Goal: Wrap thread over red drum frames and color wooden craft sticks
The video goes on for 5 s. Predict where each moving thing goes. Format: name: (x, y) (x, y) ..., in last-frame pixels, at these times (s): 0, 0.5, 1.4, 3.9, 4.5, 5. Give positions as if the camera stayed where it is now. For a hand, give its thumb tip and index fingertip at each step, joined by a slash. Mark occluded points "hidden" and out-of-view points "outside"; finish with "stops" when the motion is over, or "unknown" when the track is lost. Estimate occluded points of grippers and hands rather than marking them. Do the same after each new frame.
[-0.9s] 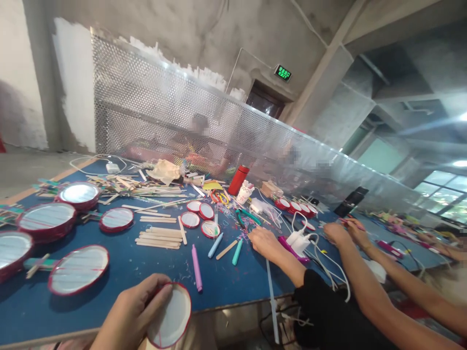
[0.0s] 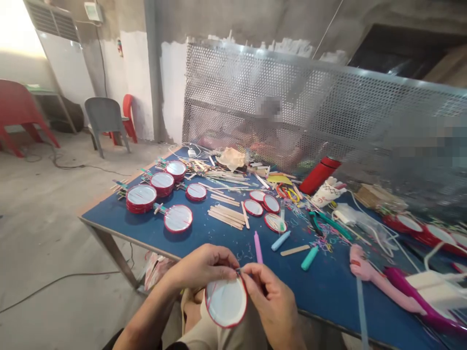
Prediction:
round red drum frame with white face: (226, 298) (229, 295) (232, 288) (238, 279) (233, 282) (232, 280)
left hand: (241, 276)/(237, 276) (241, 269)/(233, 276) (234, 261)/(236, 271) (233, 254)/(234, 261) (239, 256)/(237, 267) unknown
right hand: (242, 271)/(238, 278) (250, 261)/(246, 267) (261, 270)/(252, 275) unknown

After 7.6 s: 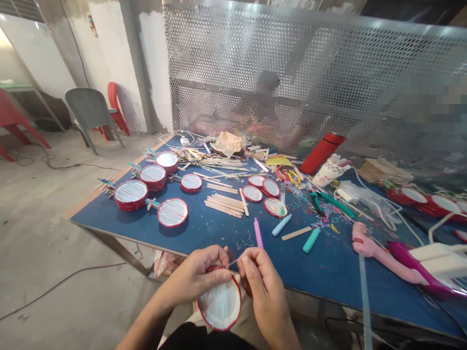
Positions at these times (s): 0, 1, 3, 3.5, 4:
round red drum frame with white face: (220, 300) (231, 285) (288, 203) (253, 191) (253, 191)
thin pale purple elastic thread: (233, 262) (235, 285) hidden hidden hidden
left hand: (238, 271)/(224, 273) (232, 254)/(227, 262) (232, 250)/(227, 260) unknown
right hand: (243, 257)/(240, 271) (252, 300)/(244, 305) (290, 193)/(293, 201) unknown

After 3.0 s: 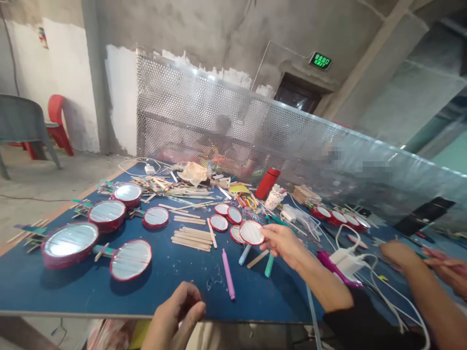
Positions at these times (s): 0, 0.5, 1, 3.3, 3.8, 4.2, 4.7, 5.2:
round red drum frame with white face: (252, 232) (222, 223) stops

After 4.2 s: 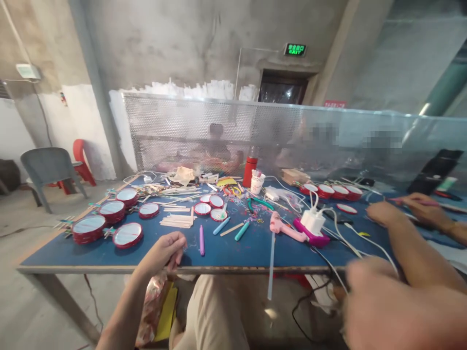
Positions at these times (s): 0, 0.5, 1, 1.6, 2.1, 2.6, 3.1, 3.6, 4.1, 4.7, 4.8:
wooden craft stick: (232, 229) (232, 229) (232, 229) (232, 229) (231, 233) (225, 224) (173, 232) (177, 232) (181, 236) (189, 252) (189, 252)
light blue marker: (222, 226) (222, 226) (222, 226) (222, 226) (222, 226) (222, 226) (222, 226) (223, 232) (215, 229) (216, 244) (215, 244)
left hand: (187, 236)/(182, 248) (183, 240)/(183, 255) (190, 249)/(184, 264) (190, 249)/(183, 264) (190, 244)/(185, 259) (188, 241)/(183, 256) (177, 230)/(182, 238) (180, 230)/(181, 239) (182, 235)/(186, 243) (191, 246)/(186, 261) (191, 246)/(187, 260)

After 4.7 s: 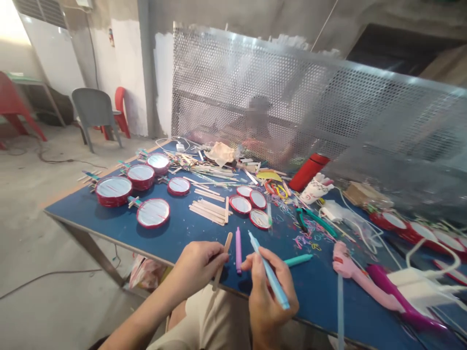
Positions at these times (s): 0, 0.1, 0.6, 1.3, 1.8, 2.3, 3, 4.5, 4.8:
wooden craft stick: (223, 260) (223, 260) (225, 261) (225, 264) (219, 258) (217, 237) (223, 243) (225, 247) (225, 248)
light blue marker: (269, 271) (268, 271) (271, 271) (261, 277) (261, 276) (263, 276) (254, 275) (251, 272) (250, 273)
left hand: (226, 253)/(218, 270) (226, 252)/(219, 269) (226, 252)/(217, 270) (227, 255)/(217, 271) (222, 246)/(218, 262) (215, 238)/(213, 248) (220, 242)/(220, 252) (224, 249)/(220, 262) (224, 249)/(221, 263)
right hand: (257, 255)/(259, 250) (255, 257)/(257, 252) (258, 255)/(256, 249) (253, 260)/(250, 256) (252, 260)/(249, 255) (256, 260)/(251, 256) (245, 263)/(244, 253) (243, 259)/(242, 251) (241, 260)/(240, 252)

